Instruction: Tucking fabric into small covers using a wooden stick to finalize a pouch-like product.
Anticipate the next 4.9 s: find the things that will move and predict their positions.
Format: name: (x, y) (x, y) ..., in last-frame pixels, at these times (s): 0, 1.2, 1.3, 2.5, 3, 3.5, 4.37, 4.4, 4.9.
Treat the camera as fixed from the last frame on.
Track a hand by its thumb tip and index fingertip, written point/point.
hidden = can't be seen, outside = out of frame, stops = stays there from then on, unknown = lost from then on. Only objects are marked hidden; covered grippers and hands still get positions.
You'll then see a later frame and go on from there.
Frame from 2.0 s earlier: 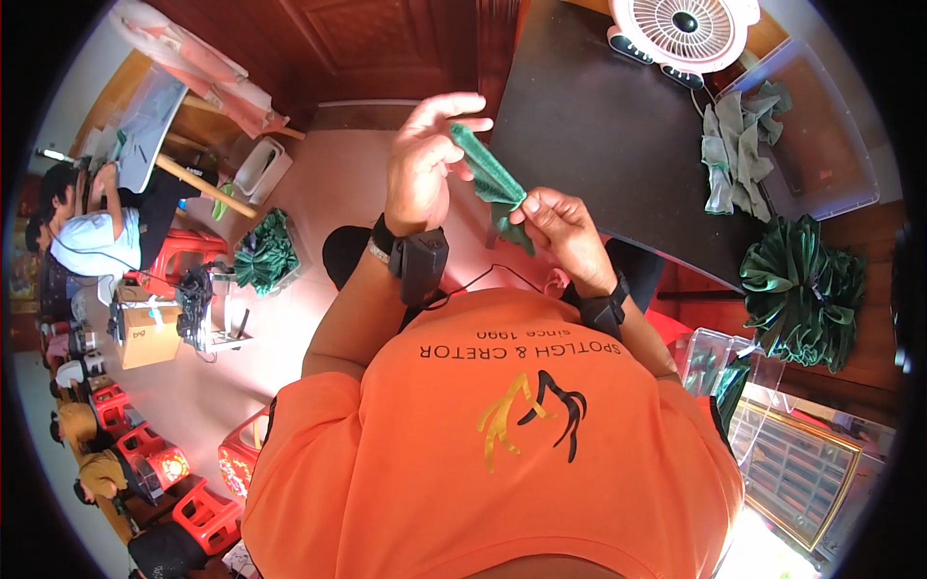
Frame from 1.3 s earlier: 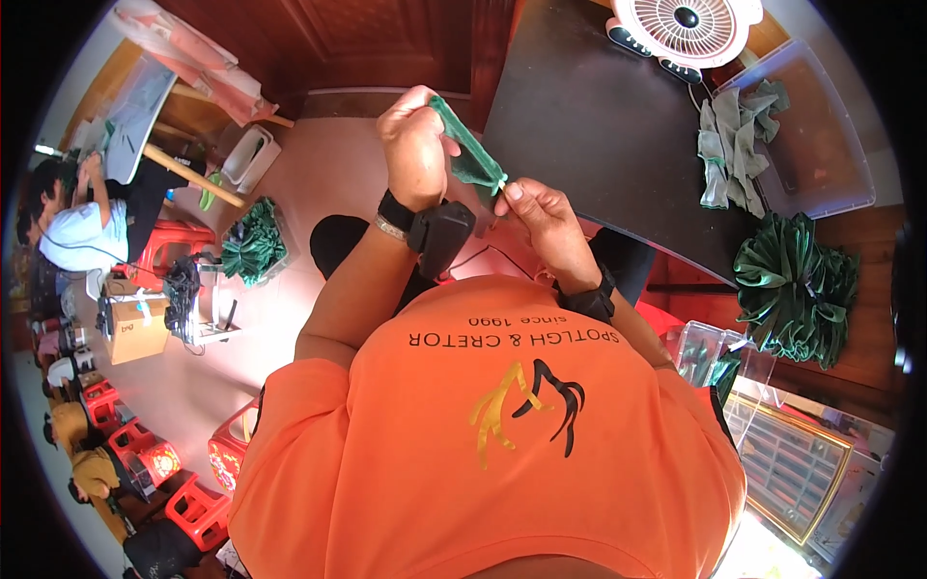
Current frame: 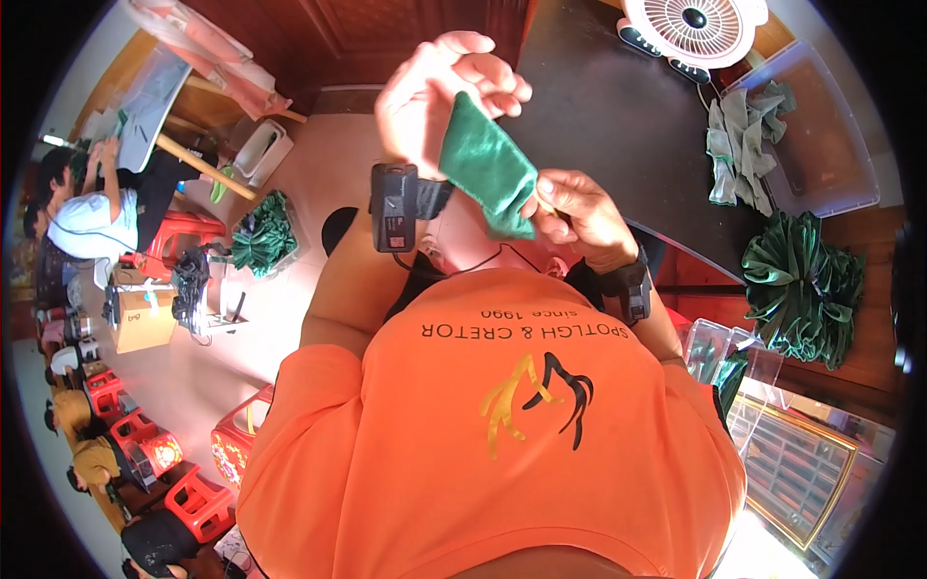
green velvet fabric cover: (490, 168) (479, 168) (482, 162) (496, 125) (485, 141) (502, 143) (480, 168) (481, 170) (531, 176)
thin wooden stick: (535, 197) (519, 191) (523, 186) hidden (516, 158) hidden hidden hidden hidden
left hand: (424, 44)/(486, 43) (402, 52)/(512, 69) (408, 59)/(509, 72) (468, 175)/(495, 168) (424, 99)/(440, 87) (459, 120)/(471, 110) (424, 107)/(450, 108) (423, 105)/(450, 109) (498, 113)/(516, 125)
right hand: (543, 177)/(527, 214) (526, 200)/(524, 205) (527, 194)/(526, 203) (530, 133)/(521, 145) (527, 168)/(524, 168) (541, 168)/(528, 176) unknown

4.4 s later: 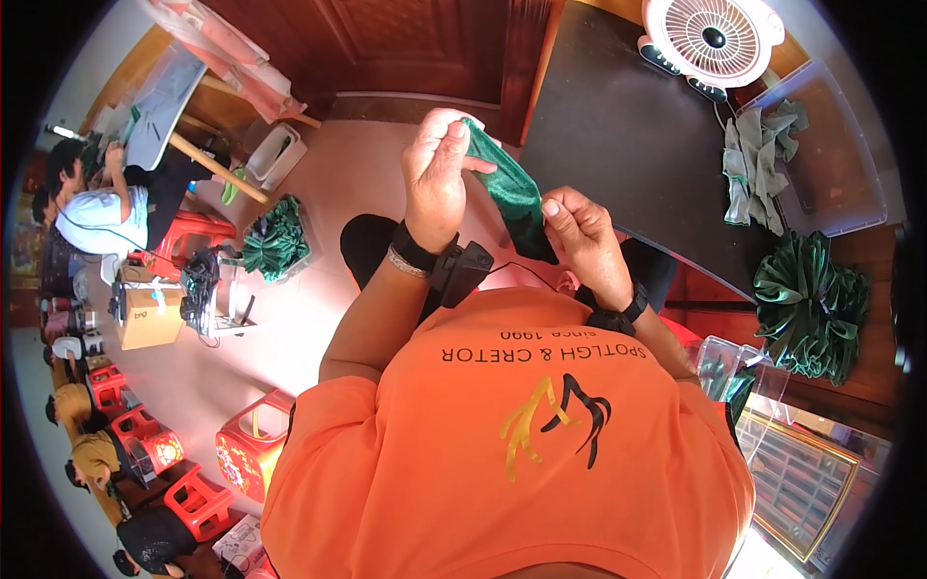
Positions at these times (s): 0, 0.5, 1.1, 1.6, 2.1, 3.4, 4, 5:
green velvet fabric cover: (511, 188) (559, 196) (647, 252) (756, 403) (715, 408) hidden hidden hidden
thin wooden stick: hidden hidden (654, 238) (712, 353) (731, 409) (768, 131) (755, 136) (657, 122)
green velvet fabric cover with gray reverse: hidden hidden hidden hidden hidden hidden (750, 161) (603, 126)
left hand: (457, 120)/(481, 124) (531, 132)/(546, 144) (669, 148)/(673, 172) (807, 372)/(793, 383) (762, 346)/(755, 353) (559, 166)/(565, 188) (575, 180)/(577, 204) (596, 112)/(606, 114)

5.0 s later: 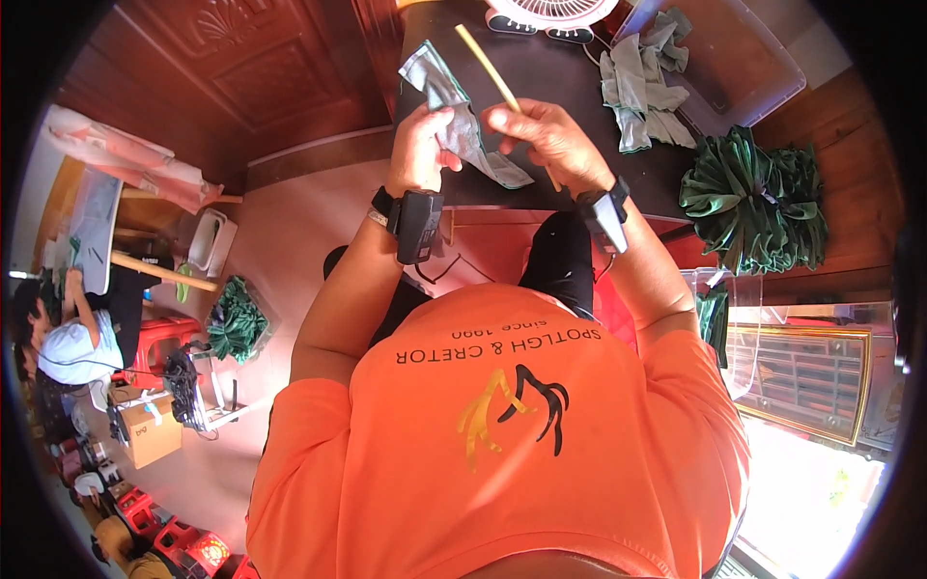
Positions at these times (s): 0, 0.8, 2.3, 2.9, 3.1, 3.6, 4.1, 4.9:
thin wooden stick: (504, 93) (496, 117) (470, 101) (456, 109) (441, 112) (463, 105) (503, 124) (485, 177)
green velvet fabric cover with gray reverse: (458, 119) (473, 122) (458, 133) (461, 157) (456, 136) (475, 161) (424, 149) (421, 162)
left hand: (446, 109)/(459, 106) (475, 144)/(472, 143) (465, 137)/(475, 128) (453, 146)/(466, 135) (447, 138)/(461, 124) (451, 146)/(473, 135) (396, 119)/(431, 119) (408, 106)/(426, 141)
right hand: (495, 112)/(488, 123) (485, 152)/(481, 149) (495, 141)/(496, 134) (474, 154)/(475, 145) (472, 157)/(471, 146) (489, 139)/(492, 128) (533, 145)/(531, 139) (516, 188)/(512, 184)

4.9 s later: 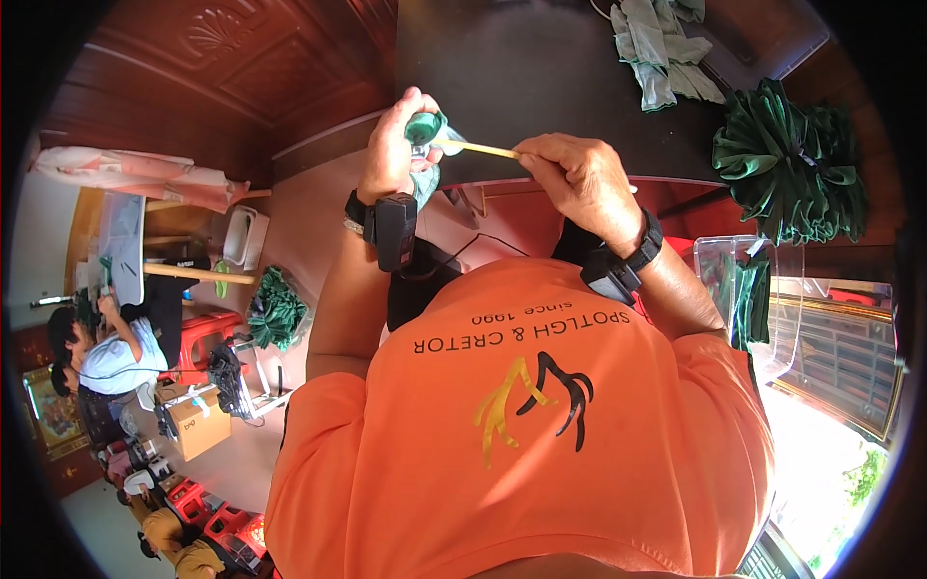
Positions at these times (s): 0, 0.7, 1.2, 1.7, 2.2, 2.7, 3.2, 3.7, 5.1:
thin wooden stick: (495, 151) (474, 127) (482, 141) (485, 141) (486, 140) (494, 123) (493, 125) (510, 128) (519, 143)
green velvet fabric cover with gray reverse: (427, 142) (434, 116) (438, 129) (443, 130) (441, 124) (458, 99) (468, 89) (481, 98) (493, 133)
left hand: (404, 86)/(430, 119) (404, 77)/(428, 75) (408, 81)/(440, 92) (416, 77)/(449, 89) (413, 68)/(447, 81) (456, 94)/(483, 97) (471, 99)/(493, 96) (480, 113)/(488, 96) (428, 95)/(445, 86)
right hand: (530, 159)/(526, 154) (494, 143)/(487, 146) (511, 160)/(503, 162) (513, 162)/(504, 166) (518, 163)/(509, 167) (515, 139)/(500, 152) (506, 140)/(495, 146) (517, 137)/(509, 145) (530, 155)/(523, 161)

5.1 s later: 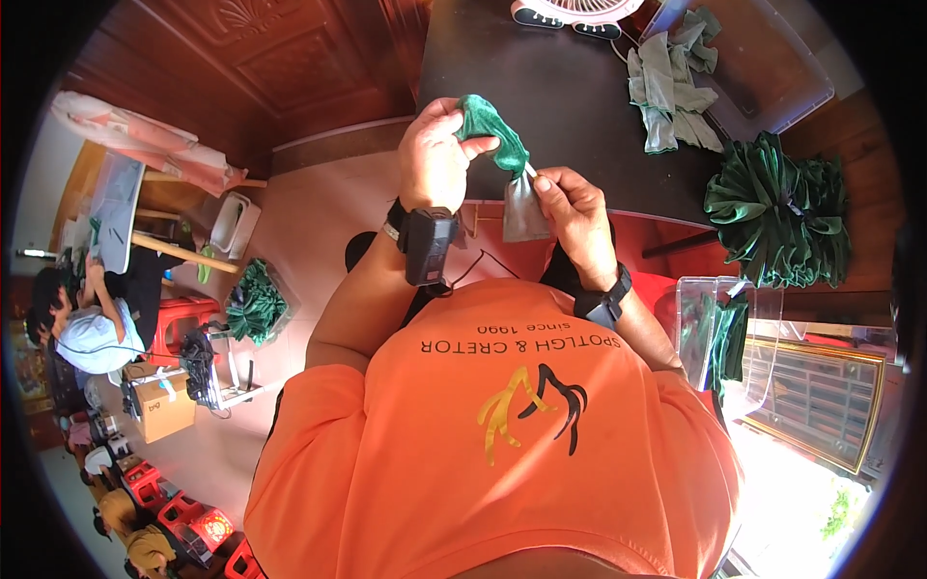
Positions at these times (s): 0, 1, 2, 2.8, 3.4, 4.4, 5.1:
green velvet fabric cover with gray reverse: (507, 156) (497, 155) (499, 151) (507, 164) (485, 190) (496, 148) (496, 159)
left hand: (453, 111)/(469, 104) (451, 103)/(466, 88) (441, 112)/(458, 107) (398, 79)/(438, 60) (380, 56)/(434, 66) (457, 110)/(467, 105) (447, 134)/(469, 111)
right hand: (538, 182)/(530, 186) (528, 182)/(522, 187) (530, 174)/(523, 179) (542, 167)/(533, 179) (524, 208)/(517, 212) (534, 179)/(535, 176) (529, 193)/(533, 187)

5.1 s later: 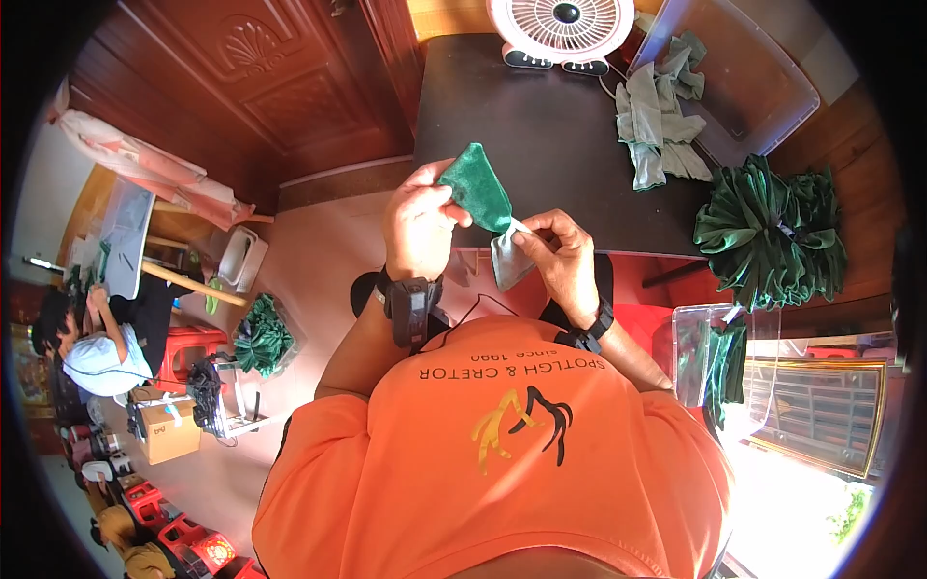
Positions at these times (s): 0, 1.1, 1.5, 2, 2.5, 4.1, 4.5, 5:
thin wooden stick: (519, 226) (502, 233) (510, 217) (520, 197) (529, 178) (505, 148) (427, 177) (469, 206)
green velvet fabric cover with gray reverse: (490, 207) (474, 220) (482, 232) (481, 211) (435, 216) (452, 195) (451, 187) (443, 178)
left hand: (442, 185)/(463, 161) (405, 180)/(430, 164) (434, 185)/(458, 182) (440, 174)/(457, 172) (395, 170)/(406, 162) (450, 205)/(451, 197) (414, 157)/(414, 157) (413, 154)/(409, 145)
right hand: (522, 238)/(526, 232) (502, 244)/(504, 239) (505, 256)/(502, 253) (505, 231)/(501, 235) (526, 220)/(533, 212) (471, 156)/(473, 173) (434, 200)/(443, 205) (508, 225)/(498, 231)

